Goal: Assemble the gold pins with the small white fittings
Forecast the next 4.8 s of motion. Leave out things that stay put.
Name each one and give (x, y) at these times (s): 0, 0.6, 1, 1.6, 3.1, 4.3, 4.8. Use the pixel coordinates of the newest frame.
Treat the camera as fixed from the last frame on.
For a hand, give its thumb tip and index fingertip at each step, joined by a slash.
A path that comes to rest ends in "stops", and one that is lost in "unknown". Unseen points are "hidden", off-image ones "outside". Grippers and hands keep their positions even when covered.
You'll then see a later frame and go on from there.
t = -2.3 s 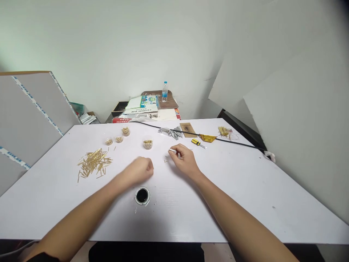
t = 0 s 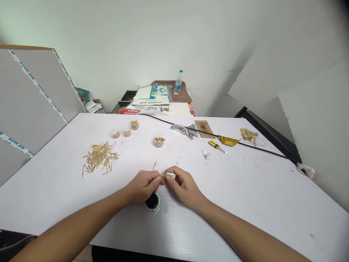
small white tube: (170, 175) (170, 177) (167, 181) (168, 150) (161, 154) stops
gold pin: (163, 177) (162, 178) (162, 180) (154, 145) (156, 155) stops
left hand: (161, 179)/(157, 190) (160, 180)/(158, 189) (160, 182)/(159, 192) (151, 147)/(156, 149) (154, 155)/(149, 162) (155, 158)/(151, 164) (156, 156)/(155, 162)
right hand: (165, 175)/(164, 179) (167, 178)/(165, 181) (169, 183)/(165, 186) (165, 151)/(163, 152) (161, 155)/(159, 158) stops

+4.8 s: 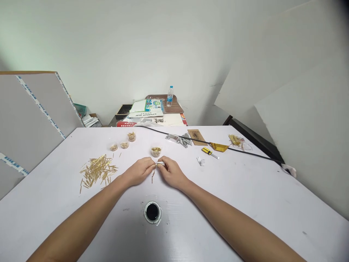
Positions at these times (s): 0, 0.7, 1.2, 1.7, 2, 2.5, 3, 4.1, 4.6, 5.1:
small white tube: (161, 164) (193, 152) (185, 156) (181, 160) stops
short gold pin: (176, 171) (176, 171) (176, 169) (145, 159) (149, 173) stops
left hand: (155, 165)/(154, 171) (143, 160)/(137, 163) (174, 170)/(174, 173) (144, 161)/(144, 161) (144, 169)/(150, 170) (107, 143)/(107, 141) (113, 149)/(112, 146) (117, 139)/(117, 138) (127, 144)/(124, 141) unknown
right hand: (158, 165)/(157, 166) (189, 149)/(188, 152) (182, 156)/(181, 157) (178, 161)/(177, 162) stops

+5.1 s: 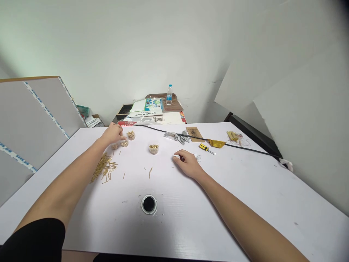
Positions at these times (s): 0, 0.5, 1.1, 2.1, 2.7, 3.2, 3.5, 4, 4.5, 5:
small white tube: (176, 156) (174, 153) (161, 164) (164, 163) (177, 150) (171, 157) (175, 155) (178, 155) (168, 161) (166, 165)
right hand: (175, 157)/(173, 158) (171, 154)/(170, 155) (157, 165)/(158, 164) (159, 163)/(159, 164) (172, 150)/(172, 151) (168, 156)/(167, 159) (172, 155)/(171, 157) (174, 153)/(174, 155) (164, 160)/(165, 163) (161, 165)/(162, 167)

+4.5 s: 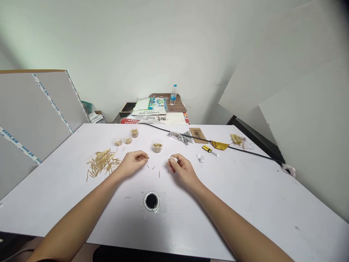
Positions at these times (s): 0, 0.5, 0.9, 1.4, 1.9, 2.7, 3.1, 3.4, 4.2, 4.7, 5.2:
small white tube: (173, 159) (170, 163) (170, 164) (164, 159) (166, 162) (132, 126) (168, 145) (170, 160) (169, 164) stops
left hand: (147, 161)/(149, 159) (150, 160)/(151, 161) (149, 160)/(150, 160) (149, 163)/(152, 164) (143, 154)/(145, 160) (149, 163)/(149, 168) (143, 151)/(145, 158) (157, 164)/(154, 177) (162, 177)/(164, 183) (160, 167)/(162, 174) (159, 168)/(162, 174)
right hand: (170, 158)/(170, 161) (166, 163)/(166, 165) (165, 163)/(166, 165) (160, 159)/(162, 161) (160, 162)/(162, 165) (131, 127)/(132, 130) (163, 145)/(165, 147) (168, 159)/(168, 161) (166, 165)/(166, 167) stops

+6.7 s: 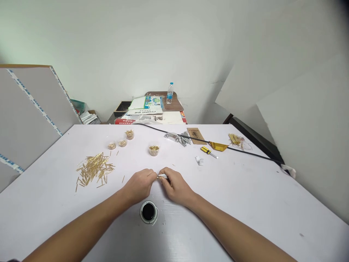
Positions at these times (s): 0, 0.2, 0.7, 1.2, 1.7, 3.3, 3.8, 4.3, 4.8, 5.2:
small white tube: (162, 175) (162, 174) (175, 165) (179, 160) (177, 161) (179, 162) (178, 163) (167, 169) (164, 171) (165, 172)
left hand: (151, 178)/(154, 185) (151, 176)/(154, 181) (113, 167)/(120, 169) (144, 170)/(143, 174) (147, 145)/(150, 147) (153, 143)/(152, 144) (157, 141)/(154, 142) (159, 166)/(158, 169) (157, 169)/(157, 171) (157, 170)/(158, 173)
right hand: (161, 177)/(159, 179) (161, 175)/(159, 177) (172, 164)/(171, 165) (176, 160)/(176, 160) (174, 161)/(173, 162) (176, 163)/(174, 163) (175, 162)/(174, 162) (164, 172)/(164, 170) (160, 174)/(160, 174) (160, 173)/(160, 175)

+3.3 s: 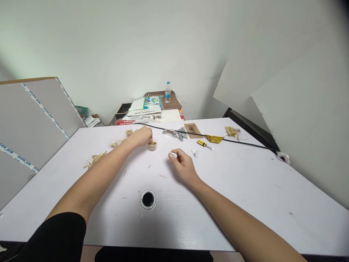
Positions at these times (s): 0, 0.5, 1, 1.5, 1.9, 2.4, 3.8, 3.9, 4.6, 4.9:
small white tube: (173, 155) (172, 156) (162, 162) (159, 164) (160, 164) (160, 164) (177, 151) (177, 150) (161, 165) (161, 166)
left hand: (151, 141)/(150, 141) (154, 138)/(152, 140) (155, 159)/(154, 162) (153, 162)/(154, 164) (153, 163)/(154, 165) (156, 164)/(156, 166) (150, 166)/(152, 169) (150, 166)/(152, 172) (152, 170)/(155, 173) (151, 170)/(147, 178)
right hand: (170, 155)/(169, 156) (169, 155)/(169, 156) (158, 164)/(160, 163) (155, 166)/(156, 167) (155, 165)/(156, 167) (156, 166)/(157, 167) (174, 152)/(173, 152) (174, 151)/(173, 151) (158, 166)/(156, 167) (158, 166)/(157, 168)

